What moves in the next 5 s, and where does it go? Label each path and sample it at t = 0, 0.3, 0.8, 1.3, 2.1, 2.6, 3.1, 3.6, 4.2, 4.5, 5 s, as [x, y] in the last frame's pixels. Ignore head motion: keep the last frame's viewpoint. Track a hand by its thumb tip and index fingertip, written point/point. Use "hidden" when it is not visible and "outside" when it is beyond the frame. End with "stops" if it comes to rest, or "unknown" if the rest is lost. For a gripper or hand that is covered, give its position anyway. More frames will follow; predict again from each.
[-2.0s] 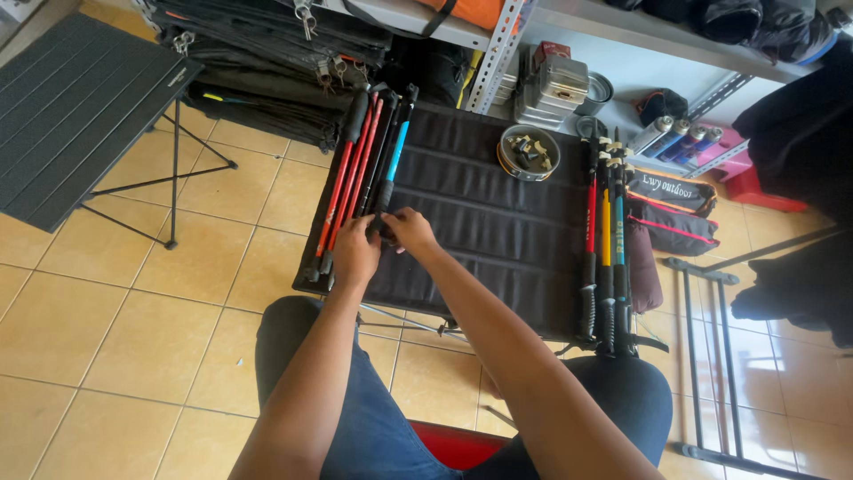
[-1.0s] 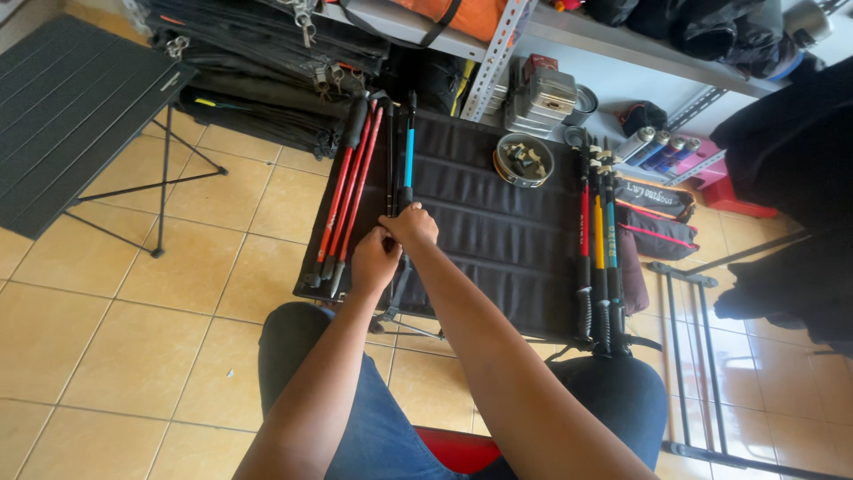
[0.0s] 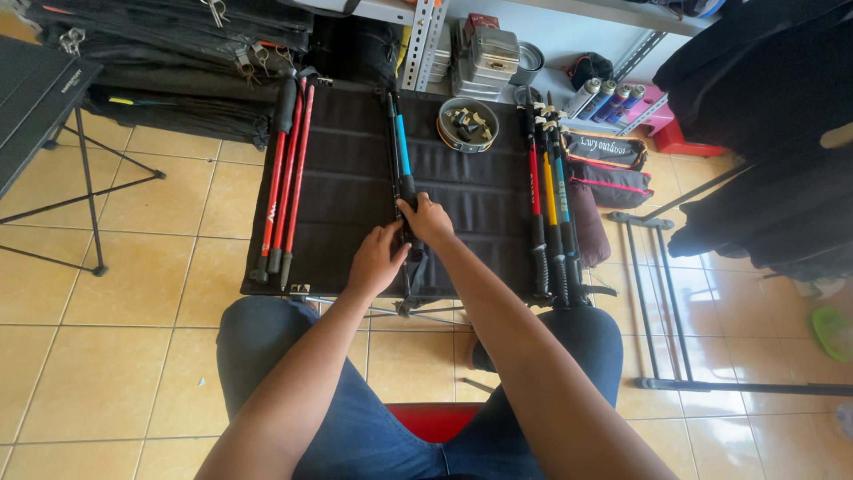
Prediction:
blue trekking pole with black grip: [407, 177] [422, 175] [452, 173] [463, 204] [479, 233] [480, 228] [491, 221] [494, 227] [495, 229] [497, 229] [501, 221]
black pole section with clamp collar: [395, 167] [393, 168] [395, 170] [392, 181] [392, 181] [392, 181] [392, 181] [391, 179] [387, 181] [385, 165] [376, 155]
left hand: [409, 245]/[400, 223] [419, 261]/[412, 237] [411, 251]/[411, 230] [355, 212]/[339, 191] [368, 217]/[359, 210] [375, 226]/[366, 217] [403, 254]/[402, 237] [398, 252]/[394, 231] [394, 246]/[385, 234] [393, 242]/[384, 227] [395, 245]/[384, 223]
right hand: [395, 200]/[418, 207] [413, 202]/[431, 211] [456, 204]/[464, 215] [497, 228]/[500, 214] [506, 250]/[517, 234] [493, 237]/[494, 227] [506, 232]/[507, 222] [507, 237]/[507, 228] [508, 239]/[510, 232] [511, 238]/[513, 232] [514, 233]/[514, 223]

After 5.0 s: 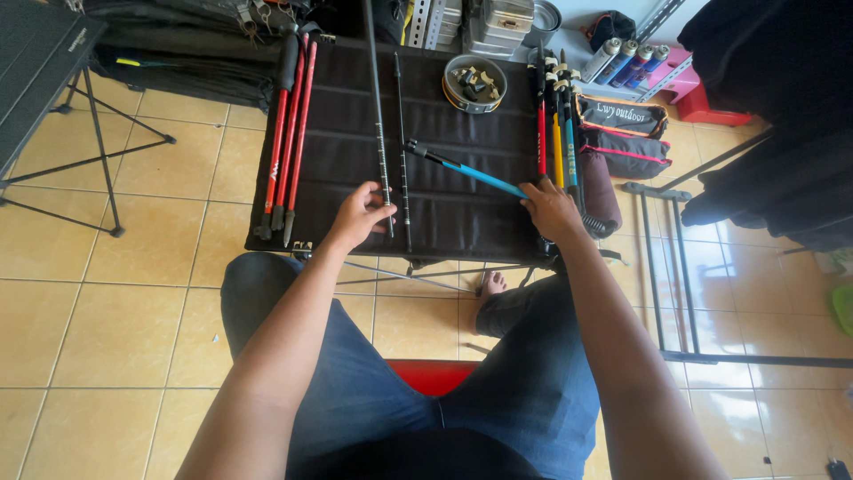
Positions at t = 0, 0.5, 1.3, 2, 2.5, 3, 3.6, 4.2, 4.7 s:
blue trekking pole with black grip: [507, 187] [504, 199] [504, 197] [512, 206] [522, 189] [535, 199] [535, 207] stops
black pole section with clamp collar: [377, 113] [367, 118] [380, 148] [387, 156] [346, 139] [297, 168] [292, 167] [291, 177] [301, 178]
left hand: [397, 209]/[387, 187] [393, 211]/[374, 188] [372, 189]/[387, 177] [400, 185]/[412, 185] [385, 156]/[400, 155] [346, 179]/[358, 168] [346, 181]/[358, 171] [351, 190]/[361, 181] [366, 194]/[377, 185]
right hand: [520, 199]/[520, 189] [518, 207]/[515, 199] [515, 206]/[513, 201] [482, 212]/[479, 192] [496, 186]/[483, 166] [510, 200]/[494, 181] [507, 208]/[491, 192] [501, 211]/[485, 196] [491, 210]/[477, 195]

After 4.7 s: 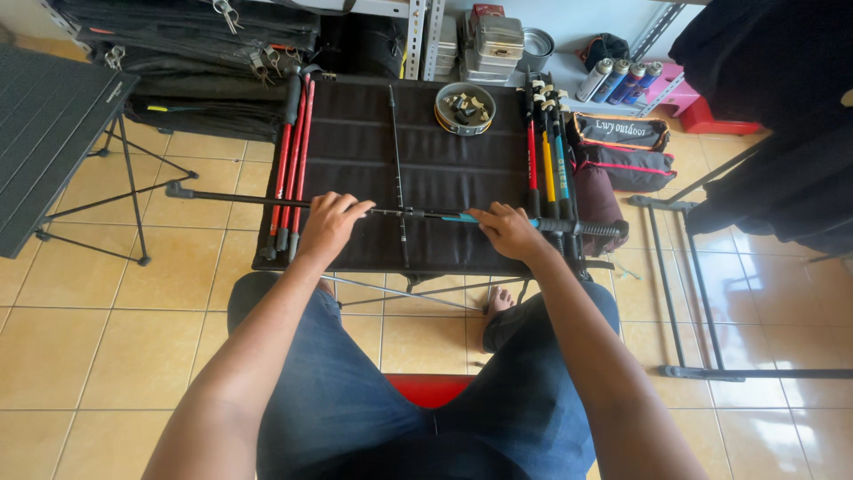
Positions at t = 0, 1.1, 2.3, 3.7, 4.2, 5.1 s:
blue trekking pole with black grip: [517, 221] [513, 215] [499, 220] stops
black pole section with clamp collar: [296, 203] [377, 205] [384, 212] stops
round metal bowl of small parts: [465, 108] [465, 108] [465, 108] [465, 108] [465, 108] [459, 126]
left hand: [361, 216]/[371, 207] [380, 216]/[381, 193] [373, 215]/[368, 202] [389, 231]/[385, 215] stops
right hand: [482, 226]/[467, 213] [477, 219]/[465, 207] [468, 224]/[455, 214] [461, 231]/[451, 220] [476, 164]/[478, 161] [450, 160]/[453, 151]

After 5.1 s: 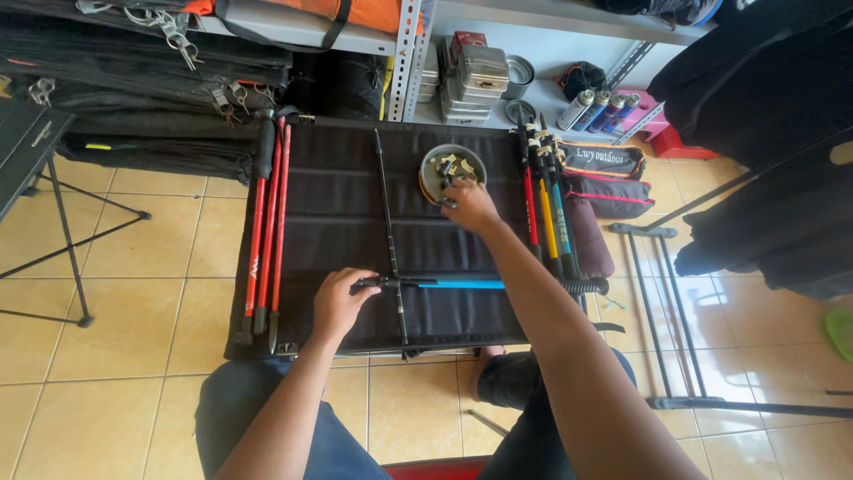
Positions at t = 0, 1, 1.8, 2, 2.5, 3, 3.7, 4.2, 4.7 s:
black and cream lock lever: hidden hidden hidden hidden hidden hidden [442, 247] [408, 289] [398, 312]
right hand: [441, 208]/[443, 197] [463, 177]/[461, 171] [456, 192]/[456, 181] [455, 173]/[458, 168] [432, 178]/[438, 176] [434, 183]/[431, 178] [432, 253]/[437, 245] [408, 288]/[406, 283] [392, 304]/[396, 303]

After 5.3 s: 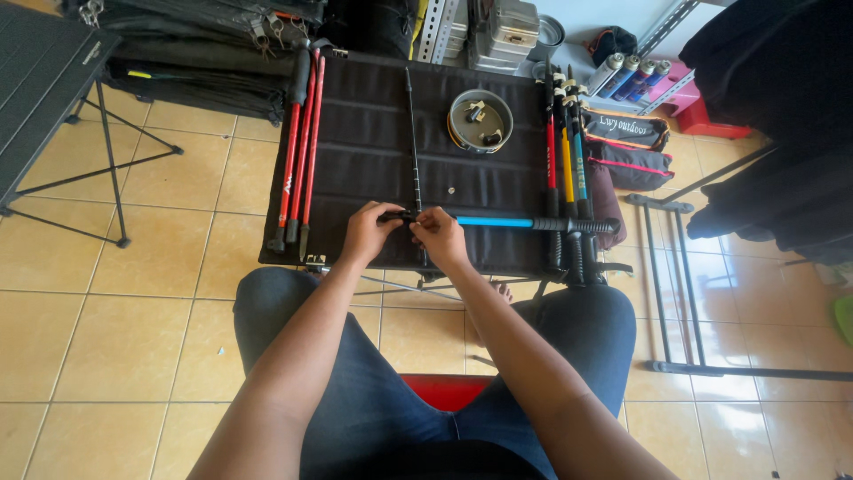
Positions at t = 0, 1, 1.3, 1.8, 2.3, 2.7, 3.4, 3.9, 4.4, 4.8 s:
small round thumb nut: [450, 189] [450, 189] [450, 189] [450, 189] [450, 189] [450, 189] [451, 188] [409, 206] stops
right hand: [412, 226]/[417, 220] [400, 227]/[399, 228] [411, 227]/[409, 223] [406, 226]/[407, 218] [405, 227]/[404, 220] [401, 232]/[410, 225] [445, 195]/[452, 183] [408, 197]/[407, 190] [403, 203]/[404, 195] [406, 206]/[405, 197]

